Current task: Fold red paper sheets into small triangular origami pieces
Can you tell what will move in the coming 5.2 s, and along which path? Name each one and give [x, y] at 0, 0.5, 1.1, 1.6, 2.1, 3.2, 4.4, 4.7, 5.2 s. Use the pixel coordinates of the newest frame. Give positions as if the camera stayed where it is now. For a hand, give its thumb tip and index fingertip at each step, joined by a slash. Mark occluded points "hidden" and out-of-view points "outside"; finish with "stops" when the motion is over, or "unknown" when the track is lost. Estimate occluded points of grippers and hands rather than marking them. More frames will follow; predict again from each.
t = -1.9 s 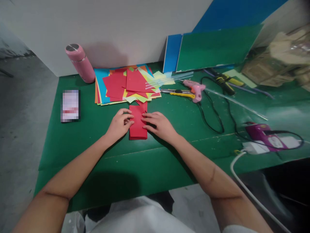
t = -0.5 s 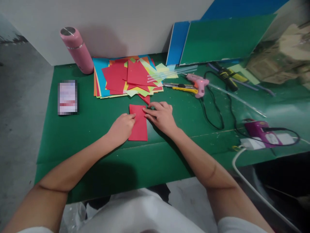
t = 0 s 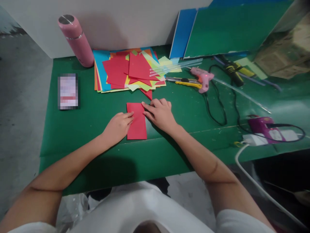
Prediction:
red origami paper sheet: [137, 121] [135, 122] [131, 121] [137, 120] [133, 126] [140, 128] [138, 122] stops
left hand: [132, 120]/[136, 120] [130, 121]/[134, 120] [127, 119]/[122, 106] [130, 116]/[132, 111] [127, 122]/[116, 100] [136, 134]/[138, 128] [135, 135]/[139, 122] [136, 136]/[135, 118] [136, 135]/[138, 114]
right hand: [143, 112]/[141, 103] [138, 135]/[140, 107] [132, 131]/[129, 108] [132, 122]/[141, 96] [143, 123]/[141, 97] [146, 112]/[146, 100] [148, 108]/[146, 100] [141, 115]/[139, 117] [141, 119]/[137, 120]

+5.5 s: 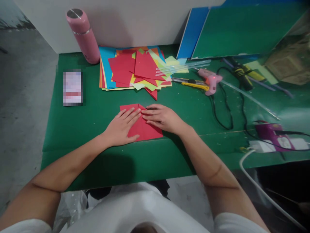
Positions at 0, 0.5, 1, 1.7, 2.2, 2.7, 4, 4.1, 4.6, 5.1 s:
left hand: [139, 135]/[141, 114] [141, 137]/[142, 115] [141, 137]/[139, 119] [142, 137]/[141, 115] [143, 134]/[142, 115] [142, 134]/[142, 115] [142, 135]/[142, 116] [143, 134]/[142, 116] [130, 113]/[120, 100] [130, 114]/[132, 115]

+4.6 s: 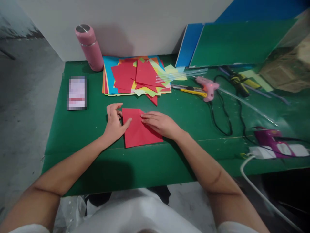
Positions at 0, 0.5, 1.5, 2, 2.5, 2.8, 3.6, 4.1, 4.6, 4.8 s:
left hand: [131, 118]/[122, 105] [131, 119]/[134, 119] [135, 129]/[140, 125] [135, 128]/[140, 126] [135, 129]/[140, 125] [135, 129]/[140, 125] [134, 128]/[139, 126] [135, 128]/[140, 125] [136, 128]/[142, 123] [136, 128]/[142, 123]
right hand: [146, 123]/[140, 122] [145, 124]/[139, 124] [145, 126]/[138, 124] [144, 129]/[139, 125] [144, 129]/[138, 126] [144, 128]/[138, 126] [145, 128]/[140, 127] [148, 124]/[143, 122] [143, 117]/[140, 114] [142, 114]/[137, 112]

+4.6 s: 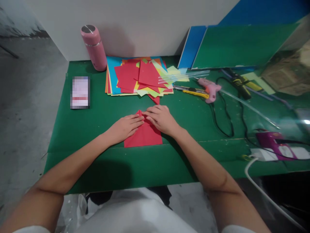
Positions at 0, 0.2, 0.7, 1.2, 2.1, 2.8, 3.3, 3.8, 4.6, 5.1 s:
left hand: [138, 128]/[144, 123] [138, 128]/[144, 123] [138, 128]/[144, 123] [138, 128]/[144, 123] [139, 127]/[140, 125] [139, 128]/[142, 125] [139, 128]/[142, 125] [132, 133]/[140, 126] [137, 133]/[136, 120] [136, 127]/[128, 133]

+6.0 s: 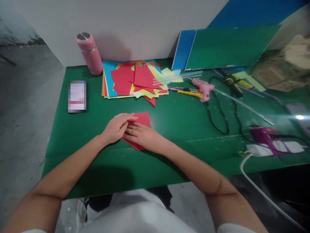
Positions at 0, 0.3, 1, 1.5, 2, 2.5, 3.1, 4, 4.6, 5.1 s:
red origami paper sheet: [138, 129] [145, 121] [140, 118] [150, 112] [144, 136] [136, 127] [136, 131] stops
left hand: [127, 122]/[136, 120] [135, 130]/[140, 124] [136, 130]/[138, 124] [136, 132]/[138, 122] [122, 124]/[125, 129] [134, 130]/[139, 127] [139, 132]/[142, 125] [139, 134]/[141, 122] stops
right hand: [132, 137]/[123, 135] [147, 130]/[143, 139] [153, 123]/[147, 129] [150, 123]/[143, 123] [143, 128]/[143, 113] [146, 121]/[145, 113] [149, 117]/[148, 115] [145, 121]/[142, 122] stops

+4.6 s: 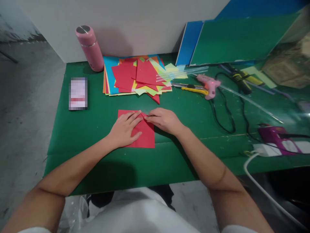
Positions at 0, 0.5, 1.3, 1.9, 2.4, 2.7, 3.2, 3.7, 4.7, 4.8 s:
right hand: [147, 120]/[144, 120] [148, 120]/[144, 121] [148, 120]/[145, 120] [148, 120]/[147, 122] [148, 118]/[146, 119] [149, 116]/[141, 114] [160, 116]/[152, 120] [146, 119]/[148, 118] [150, 123]/[147, 123] [151, 124]/[148, 124]

